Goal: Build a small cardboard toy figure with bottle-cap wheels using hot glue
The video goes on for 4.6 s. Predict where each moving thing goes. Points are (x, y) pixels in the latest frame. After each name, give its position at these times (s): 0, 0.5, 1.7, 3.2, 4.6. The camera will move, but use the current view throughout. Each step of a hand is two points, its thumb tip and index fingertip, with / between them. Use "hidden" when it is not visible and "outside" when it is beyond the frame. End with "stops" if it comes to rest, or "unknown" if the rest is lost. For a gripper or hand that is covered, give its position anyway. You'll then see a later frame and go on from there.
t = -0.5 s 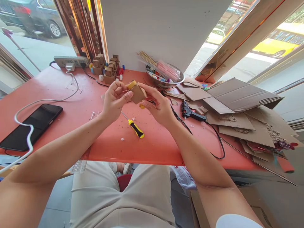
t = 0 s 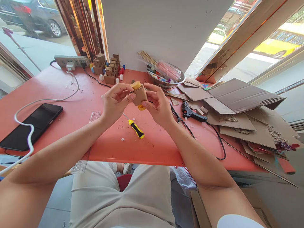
small cardboard toy with yellow bottle-cap wheels: (139, 95) (139, 95) (142, 96) (141, 98) (139, 105)
left hand: (139, 95)/(131, 92) (139, 95)/(138, 91) (138, 91)/(135, 84) (136, 97)/(137, 98) (133, 106)/(134, 104)
right hand: (140, 103)/(137, 85) (140, 104)/(139, 92) (145, 94)/(140, 92) (141, 99)/(134, 90) (135, 107)/(132, 98)

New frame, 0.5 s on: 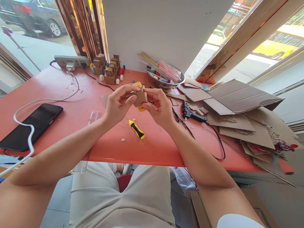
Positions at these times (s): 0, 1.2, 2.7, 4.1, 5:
small cardboard toy with yellow bottle-cap wheels: (140, 96) (143, 96) (141, 98) (139, 105) (137, 105)
left hand: (139, 96)/(138, 91) (138, 91)/(135, 85) (136, 98)/(137, 99) (133, 106)/(134, 104) (134, 107)/(136, 107)
right hand: (140, 105)/(139, 92) (146, 95)/(141, 92) (142, 99)/(134, 91) (135, 108)/(132, 98) (140, 109)/(137, 96)

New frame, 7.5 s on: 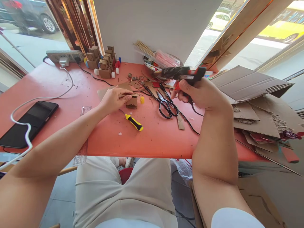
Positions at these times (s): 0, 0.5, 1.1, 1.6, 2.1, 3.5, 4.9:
black hot glue gun: (183, 74) (158, 89) (153, 93) (155, 90) (154, 90) (152, 90) (157, 92)
left hand: (130, 96)/(133, 94) (130, 96)/(133, 95) (130, 95)/(133, 94) (130, 93)/(133, 95) (132, 96)/(134, 94) (137, 107)/(136, 95) (135, 107)/(134, 95)
right hand: (165, 81)/(175, 91) (144, 94)/(158, 102) (142, 99)/(156, 106) (144, 96)/(156, 102) (144, 97)/(156, 101) (145, 94)/(155, 105) (148, 98)/(159, 108)

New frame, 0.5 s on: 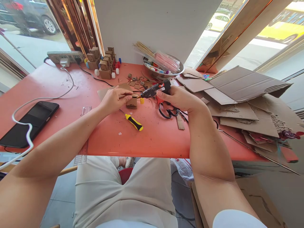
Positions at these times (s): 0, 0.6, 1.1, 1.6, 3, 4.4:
left hand: (130, 96)/(133, 95) (130, 95)/(133, 94) (130, 94)/(133, 96) (132, 96)/(134, 95) (137, 107)/(136, 96) (135, 107)/(134, 95)

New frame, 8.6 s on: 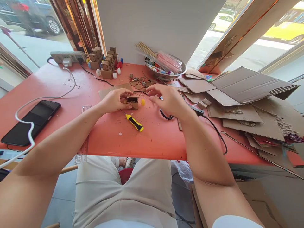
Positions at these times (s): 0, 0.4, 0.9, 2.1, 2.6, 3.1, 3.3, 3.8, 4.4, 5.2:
left hand: (133, 108)/(133, 97) (134, 108)/(131, 96) (134, 108)/(127, 97) (133, 107)/(130, 98) (134, 107)/(131, 99) (134, 106)/(131, 100) (134, 106)/(131, 100) (133, 106)/(131, 100) (133, 102)/(132, 98) (129, 107)/(128, 105)
right hand: (148, 98)/(143, 92) (138, 103)/(135, 98) (136, 105)/(139, 98) (135, 102)/(131, 101) (135, 102)/(132, 102) (134, 103)/(135, 104) (133, 103)/(134, 106) stops

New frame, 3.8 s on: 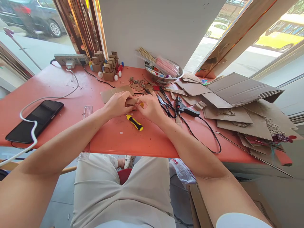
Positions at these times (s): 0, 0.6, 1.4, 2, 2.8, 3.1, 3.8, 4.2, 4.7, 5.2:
small cardboard toy with yellow bottle-cap wheels: (132, 103) (132, 104) (133, 103) (133, 104) (132, 104) (130, 104) (131, 104) (131, 104) (135, 100) (136, 93)
left hand: (133, 107)/(131, 101) (133, 103)/(132, 100) (129, 108)/(128, 106) (129, 108)/(129, 106) (129, 107)/(129, 105) (129, 101)/(130, 103) (132, 100)/(130, 99) (134, 100)/(127, 102) (133, 95)/(133, 93) (142, 105)/(137, 90)
right hand: (134, 106)/(136, 108) (134, 105)/(136, 108) (133, 105)/(136, 108) (140, 106)/(130, 105) (135, 107)/(129, 102) (133, 111)/(127, 101) (132, 110)/(126, 104) (132, 108)/(127, 105) (132, 105)/(136, 99) (132, 94)/(138, 95)

